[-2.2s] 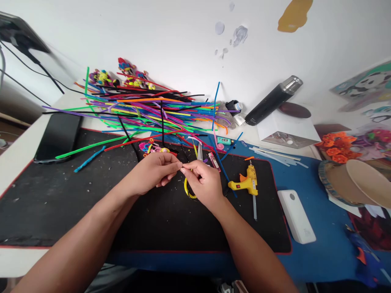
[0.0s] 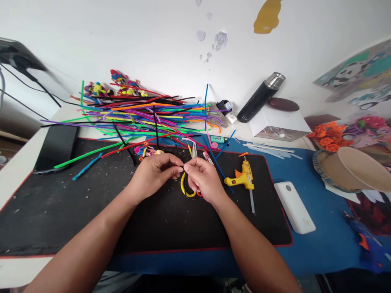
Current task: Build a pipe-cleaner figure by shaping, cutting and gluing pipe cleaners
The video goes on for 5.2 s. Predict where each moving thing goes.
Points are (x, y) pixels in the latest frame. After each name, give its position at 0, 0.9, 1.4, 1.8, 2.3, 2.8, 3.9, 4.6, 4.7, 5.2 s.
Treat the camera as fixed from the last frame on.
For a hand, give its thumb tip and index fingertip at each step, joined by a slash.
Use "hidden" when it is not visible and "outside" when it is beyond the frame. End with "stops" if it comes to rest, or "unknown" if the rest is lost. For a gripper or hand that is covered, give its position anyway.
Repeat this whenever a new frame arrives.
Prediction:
left hand: (183, 169)/(182, 168) (184, 169)/(182, 167) (179, 164)/(183, 163) (178, 164)/(185, 163) (179, 166)/(185, 162) (181, 170)/(185, 168) (182, 166)/(181, 156) (159, 145)/(158, 143) (174, 158)/(173, 155) (187, 172)/(185, 166)
right hand: (183, 165)/(187, 171) (189, 159)/(186, 166) (188, 160)/(185, 167) (185, 164)/(185, 166) (182, 168)/(185, 169) (182, 167)/(185, 170) (187, 162)/(189, 167) (191, 163)/(194, 169) (191, 164)/(195, 169) (189, 167)/(192, 172)

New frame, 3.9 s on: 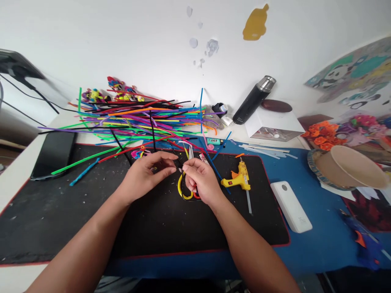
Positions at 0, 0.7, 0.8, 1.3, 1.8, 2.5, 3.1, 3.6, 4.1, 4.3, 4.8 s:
short black pipe cleaner piece: (180, 168) (184, 167) (184, 168) (182, 170) (185, 176) (259, 180) (265, 191) (222, 174) (197, 146) (196, 146) (202, 148)
yellow hot glue gun: (241, 178) (241, 178) (241, 178) (241, 178) (241, 178) (239, 174) (242, 158) (198, 146) (164, 142) (169, 146) (176, 152)
left hand: (177, 168)/(177, 159) (153, 149)/(153, 147) (169, 161)/(168, 157) (182, 175)/(181, 169) (187, 177)/(182, 179) (233, 182)/(233, 175) (240, 163)/(234, 160) (195, 151)/(194, 161) (165, 146)/(175, 159) (171, 151)/(175, 166) (179, 159)/(175, 174)
right hand: (182, 165)/(185, 170) (186, 165)/(190, 171) (186, 166)/(190, 171) (183, 170)/(188, 174) (186, 177)/(188, 180) (267, 182)/(258, 185) (273, 192)/(262, 194) (228, 174)/(224, 177) (200, 145)/(200, 151) (200, 146)/(200, 153) (206, 148)/(206, 154)

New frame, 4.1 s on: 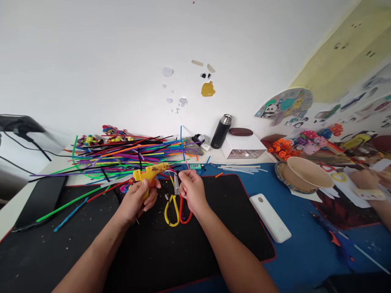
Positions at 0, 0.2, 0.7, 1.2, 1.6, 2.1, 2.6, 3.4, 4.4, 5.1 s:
short black pipe cleaner piece: (177, 173) (177, 173) (183, 174) (183, 174) (183, 174) (184, 174) (183, 174) (184, 174) stops
yellow hot glue gun: (148, 173) (153, 176) (160, 180) stops
left hand: (150, 176)/(159, 187) (154, 180)/(160, 193) (162, 186)/(160, 201) (161, 187)/(159, 202) (162, 187)/(157, 203) (162, 188)/(156, 204) (160, 187)/(156, 202) (161, 188)/(155, 204) (162, 188)/(156, 204) (164, 188)/(158, 202)
right hand: (179, 172)/(181, 177) (180, 173)/(182, 179) (185, 173)/(187, 179) (185, 173)/(187, 179) (186, 173)/(187, 179) (187, 173)/(188, 178) (185, 173)/(187, 179) (187, 173)/(189, 178) (187, 173)/(189, 179) (191, 172)/(193, 177)

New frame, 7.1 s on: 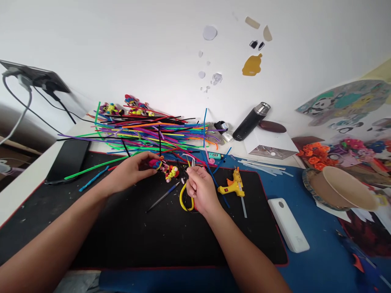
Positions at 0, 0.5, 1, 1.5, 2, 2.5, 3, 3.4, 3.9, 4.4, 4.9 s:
short black pipe cleaner piece: (185, 168) (191, 167) (193, 169) (185, 174) (184, 176) stops
multicolored pipe-cleaner figure: (165, 168) (169, 166) (174, 164) (166, 161) (170, 167) stops
left hand: (161, 170)/(161, 159) (166, 178)/(171, 156) (178, 169)/(175, 161) (171, 164)/(168, 159) (174, 169)/(170, 165) (172, 170)/(171, 164) (172, 171)/(170, 168) stops
right hand: (187, 168)/(190, 172) (193, 164)/(196, 170) (195, 167)/(197, 173) (187, 173)/(190, 178) (185, 174)/(189, 178) (184, 175)/(188, 180) (183, 176)/(188, 180) (182, 177)/(188, 181) stops

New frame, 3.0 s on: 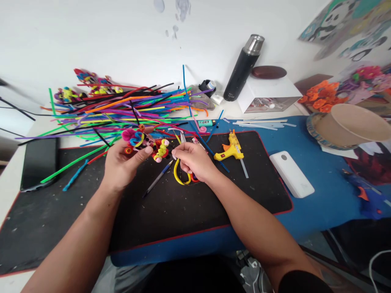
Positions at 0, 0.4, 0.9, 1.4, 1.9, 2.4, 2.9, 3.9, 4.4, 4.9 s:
right hand: (170, 151)/(177, 155) (169, 152)/(177, 155) (168, 154)/(176, 156) (168, 153)/(175, 156) (166, 154)/(175, 156) (168, 150)/(174, 155) (169, 151)/(174, 154) (168, 155)/(169, 151) stops

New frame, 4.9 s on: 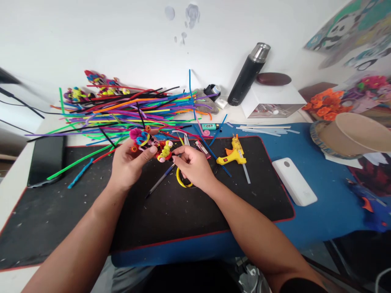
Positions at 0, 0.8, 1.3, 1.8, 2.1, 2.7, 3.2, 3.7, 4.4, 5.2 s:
multicolored pipe-cleaner figure: (151, 144) (150, 145) (151, 145) (152, 145) (154, 146) (153, 145) (153, 145) (139, 138) (137, 135) (141, 139)
left hand: (157, 147)/(156, 141) (156, 148)/(154, 143) (158, 149)/(156, 143) (160, 150)/(157, 143) (161, 150)/(159, 144) (160, 150)/(158, 142) (159, 150)/(157, 144) (151, 141)/(144, 133) (144, 138)/(139, 134) (143, 140)/(143, 138)
right hand: (172, 157)/(173, 156) (173, 156)/(173, 155) (172, 151)/(176, 156) stops

